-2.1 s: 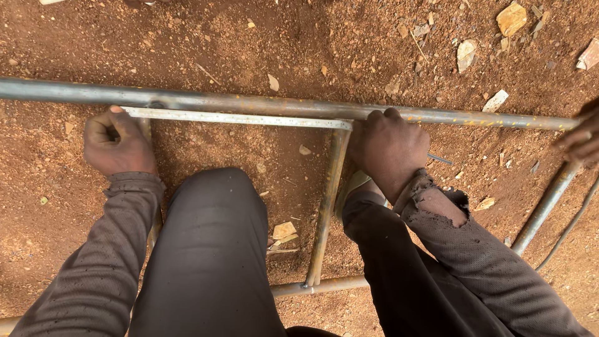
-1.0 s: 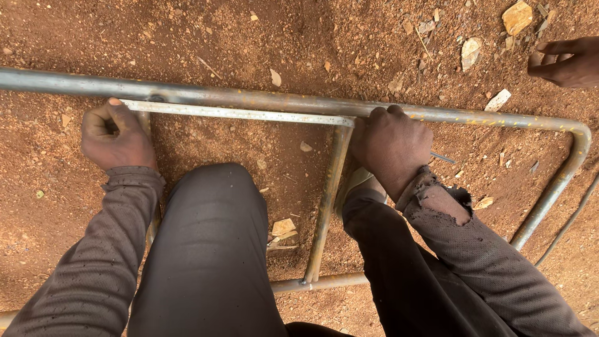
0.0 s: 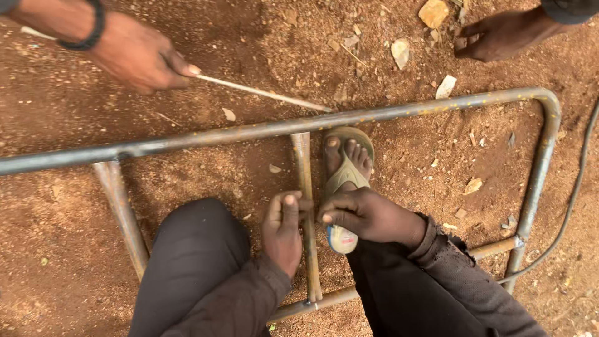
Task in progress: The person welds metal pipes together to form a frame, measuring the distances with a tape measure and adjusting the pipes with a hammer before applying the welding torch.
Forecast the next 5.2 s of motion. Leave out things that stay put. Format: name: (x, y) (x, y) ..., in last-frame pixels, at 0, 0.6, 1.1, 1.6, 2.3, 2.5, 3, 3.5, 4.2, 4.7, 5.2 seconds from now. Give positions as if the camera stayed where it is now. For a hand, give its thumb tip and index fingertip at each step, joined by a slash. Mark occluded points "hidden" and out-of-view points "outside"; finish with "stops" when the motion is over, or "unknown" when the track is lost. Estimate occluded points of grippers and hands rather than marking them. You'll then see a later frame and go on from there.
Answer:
tape measure: (341, 238) (308, 217) (306, 220) (307, 218) (311, 220) (310, 221) (294, 209) (317, 189) (305, 168) (234, 159) (215, 156)
blue metal chisel: hidden hidden (409, 157) (306, 191) (312, 182) (329, 186) (444, 182) (384, 171) stops
left hand: (290, 199)/(303, 196) (308, 190)/(305, 187) (307, 194)/(307, 192) (307, 192)/(307, 191) (308, 193)/(306, 193) (307, 193)/(305, 193) (297, 193)/(293, 196) (307, 178)/(310, 170) (244, 193)/(248, 182) (106, 168)/(110, 174) (106, 172)/(114, 174)
right hand: (327, 224)/(320, 224) (373, 207)/(379, 200) (425, 195)/(432, 198) (312, 207)/(322, 205) (313, 190)/(326, 201) (333, 209)/(341, 208) (433, 191)/(437, 192) (315, 208)/(303, 169) (318, 194)/(310, 162) (317, 162)/(323, 150) (302, 145)/(314, 137)

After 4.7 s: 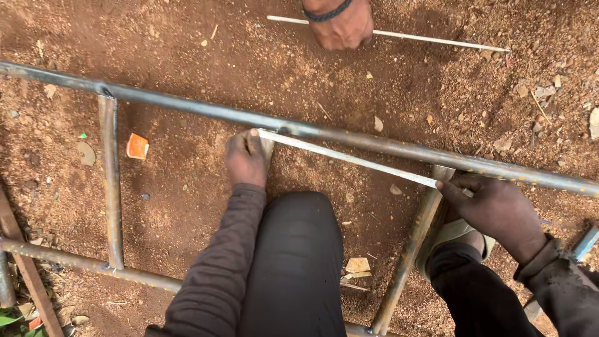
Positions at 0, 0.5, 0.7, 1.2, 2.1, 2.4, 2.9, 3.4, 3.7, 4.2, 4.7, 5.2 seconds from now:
tape measure: (360, 163) (343, 153) (345, 156) (346, 158) (387, 161) (390, 159) (385, 159) stops
right hand: (441, 196)/(448, 187) (434, 174)/(445, 170) (431, 174)/(443, 175) (432, 175)/(447, 177) (568, 222)/(589, 237) (557, 213)/(582, 236) (546, 213)/(575, 233) (547, 212)/(578, 226) stops

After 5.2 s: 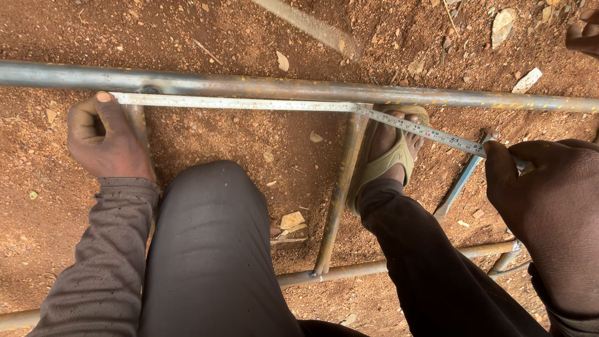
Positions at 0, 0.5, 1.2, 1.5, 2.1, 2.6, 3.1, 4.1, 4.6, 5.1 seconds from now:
tape measure: (299, 106) (301, 106) (302, 105) (301, 107) (303, 107) (301, 110) (301, 107) (303, 107) (306, 111) (393, 180)
left hand: (104, 98)/(115, 111) (106, 99)/(117, 109) (107, 95)/(118, 106) (107, 95)/(119, 107) (108, 101)/(118, 109) (105, 96)/(118, 108) (102, 95)/(115, 105) (104, 97)/(115, 105) (108, 103)/(119, 113) (304, 153)/(296, 144)
right hand: (485, 146)/(511, 153) (489, 147)/(511, 156) (492, 141)/(516, 152) (489, 146)/(512, 156) (491, 148)/(516, 158) (488, 141)/(509, 154) (489, 139)/(508, 157) (486, 142)/(509, 155) (478, 155)/(497, 168) (437, 210)/(435, 204)

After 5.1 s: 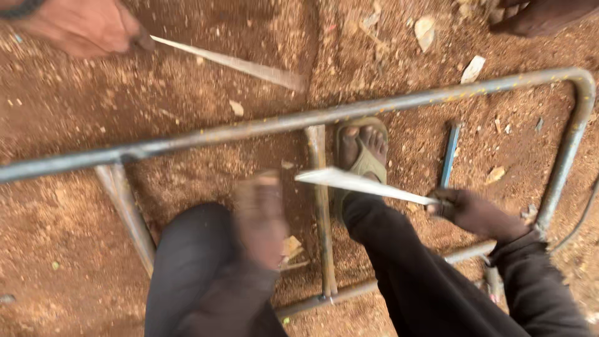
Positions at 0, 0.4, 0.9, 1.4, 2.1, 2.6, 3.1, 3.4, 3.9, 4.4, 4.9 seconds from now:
tape measure: (379, 189) (411, 218) (413, 215) (413, 215) (413, 215) (413, 215) (413, 215) (421, 201) (345, 201) (249, 170) (249, 157)
blue metal chisel: (450, 159) (450, 159) (465, 168) (330, 198) (327, 187) (462, 182) (453, 194) stops
left hand: (268, 185)/(263, 178) (333, 182)/(322, 179) (335, 182)/(310, 168) (331, 182)/(315, 176) (331, 183)/(320, 174) (327, 149)/(321, 142) (323, 136)/(322, 141) (313, 141)/(305, 146) (331, 193)/(319, 189) (104, 182)/(110, 191) (98, 169)/(112, 182)
right hand: (424, 209)/(424, 204) (417, 202)/(429, 202) (459, 195)/(459, 187) (348, 224)/(333, 189) (347, 213)/(351, 196) (456, 203)/(464, 189) (407, 216)/(420, 206) (407, 212)/(422, 190) (341, 207)/(342, 168) (356, 157)/(368, 150) (377, 141)/(390, 131)

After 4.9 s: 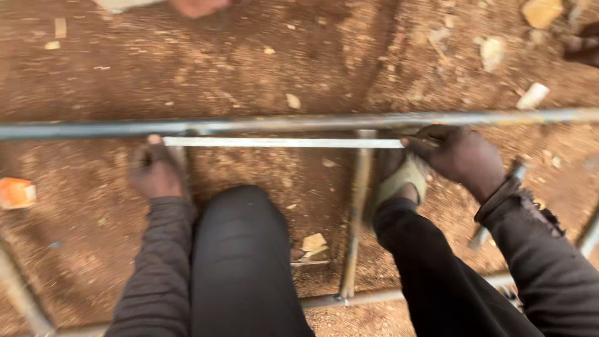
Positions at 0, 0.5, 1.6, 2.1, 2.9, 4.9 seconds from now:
tape measure: (290, 143) (331, 136) (328, 135) (324, 135) (325, 134) (465, 258)
right hand: (416, 144)/(428, 137) (500, 167)/(517, 170) (489, 174)/(510, 185) (493, 175)/(513, 182) (496, 169)/(512, 182) (463, 256)/(464, 259)

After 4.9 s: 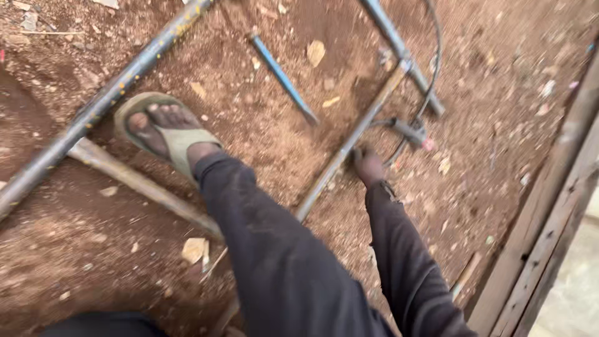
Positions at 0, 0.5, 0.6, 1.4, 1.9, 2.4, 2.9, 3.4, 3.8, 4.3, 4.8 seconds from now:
red-tipped welding electrode holder: (412, 134) (412, 134) (412, 134) (330, 82) (186, 108) (181, 117) (180, 118) (179, 117) (183, 112) (176, 118) (183, 120)
right hand: (354, 156)/(362, 157) (358, 214)/(356, 228) (361, 183)/(353, 204) (308, 138)/(308, 133) (173, 134)/(174, 113) (170, 153)/(164, 116) (165, 154)/(156, 118) (168, 155)/(161, 117) (168, 148)/(161, 107) (161, 154)/(155, 117) (164, 154)/(152, 120)

